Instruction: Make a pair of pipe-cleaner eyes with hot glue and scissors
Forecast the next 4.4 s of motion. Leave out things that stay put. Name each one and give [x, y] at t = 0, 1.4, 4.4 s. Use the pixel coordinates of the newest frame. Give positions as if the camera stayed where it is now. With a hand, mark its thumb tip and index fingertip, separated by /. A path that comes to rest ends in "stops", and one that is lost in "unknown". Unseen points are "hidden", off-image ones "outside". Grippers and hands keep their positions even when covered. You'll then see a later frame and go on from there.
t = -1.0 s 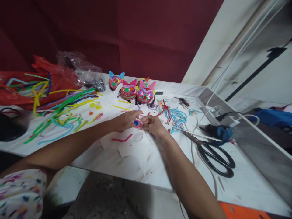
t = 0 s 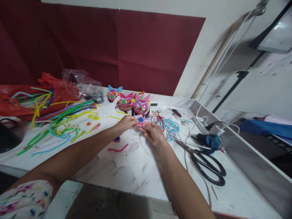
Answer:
pink and blue pipe-cleaner eye: [141, 120] hidden [132, 138]
left hand: [138, 122]/[139, 125] [57, 113]/[56, 114] [86, 140]/[92, 138]

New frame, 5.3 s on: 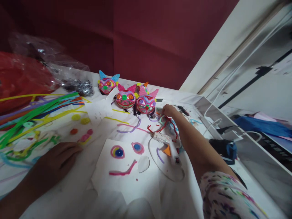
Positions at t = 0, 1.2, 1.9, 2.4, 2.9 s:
left hand: [75, 154]/[82, 149] [112, 171]/[116, 168] [115, 158]/[119, 157] [114, 154]/[118, 154] [118, 174]/[115, 172]
right hand: [159, 111]/[161, 109] [148, 157]/[150, 158] [148, 151]/[150, 154] [147, 149]/[149, 152] [152, 147]/[153, 150]

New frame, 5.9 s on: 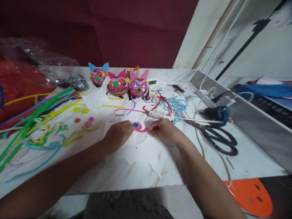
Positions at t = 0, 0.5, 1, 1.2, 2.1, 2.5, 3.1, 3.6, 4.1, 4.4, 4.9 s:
pink and blue pipe-cleaner eye: [136, 126] [136, 126] [136, 126] [136, 126] [136, 126] [135, 125] [135, 117] [143, 109] stops
short pink pipe cleaner: [141, 131] [142, 129] [140, 129] [141, 129] [140, 127] [140, 134] [147, 124] [149, 119] [149, 119] [148, 119] [147, 116]
left hand: [132, 129]/[134, 131] [131, 128]/[133, 130] [130, 129]/[132, 132] [130, 130]/[131, 135] [132, 130]/[134, 133] [134, 129]/[137, 122] [134, 121]/[138, 118] [141, 112]/[153, 108] stops
right hand: [152, 132]/[149, 135] [150, 131]/[148, 131] [149, 128]/[148, 130] [149, 127]/[147, 129] [150, 127]/[148, 130] [151, 133]/[152, 134] [155, 127]/[156, 126] [158, 122]/[158, 120] [157, 120]/[158, 120] [156, 119]/[156, 119] [153, 115]/[153, 115]

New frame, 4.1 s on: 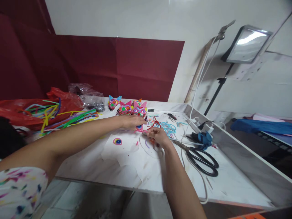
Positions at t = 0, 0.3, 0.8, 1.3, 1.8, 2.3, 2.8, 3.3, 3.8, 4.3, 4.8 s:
pink and blue pipe-cleaner eye: [139, 127] [139, 127] [139, 127] [135, 130] [132, 134] stops
short pink pipe cleaner: [141, 133] [141, 133] [141, 132] [141, 132] [141, 131] [140, 131] [137, 131] [135, 130] [133, 124] [127, 124] [127, 131]
right hand: [146, 133]/[148, 134] [146, 133]/[148, 134] [145, 131]/[146, 132] [145, 131]/[146, 132] [145, 132]/[146, 134] [142, 133]/[143, 134] [138, 131]/[136, 135] [135, 132]/[134, 132] [129, 126]/[133, 129] [124, 126]/[131, 129] [124, 136]/[131, 139]

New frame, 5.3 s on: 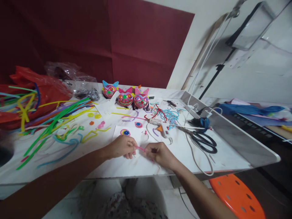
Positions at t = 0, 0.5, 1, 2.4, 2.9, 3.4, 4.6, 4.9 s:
left hand: [138, 150]/[136, 150] [138, 146]/[137, 143] [134, 147]/[134, 148] [119, 131]/[122, 131] [119, 132]/[122, 132] [120, 130]/[124, 129] [120, 132]/[125, 130] [121, 132]/[125, 131]
right hand: [142, 154]/[147, 158] [141, 147]/[146, 152] [148, 132]/[145, 134] [125, 128]/[121, 128] [126, 128]/[118, 125] [137, 126]/[131, 123] [153, 125]/[149, 121] [152, 126]/[149, 121]

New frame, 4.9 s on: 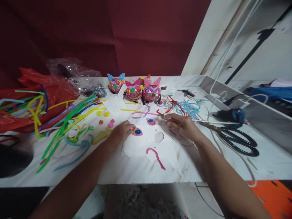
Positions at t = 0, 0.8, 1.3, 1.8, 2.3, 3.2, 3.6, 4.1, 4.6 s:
right hand: [168, 123]/[163, 118] [167, 124]/[163, 119] [168, 126]/[163, 121] [166, 127]/[162, 122] [167, 127]/[163, 123] [168, 127]/[162, 124] stops

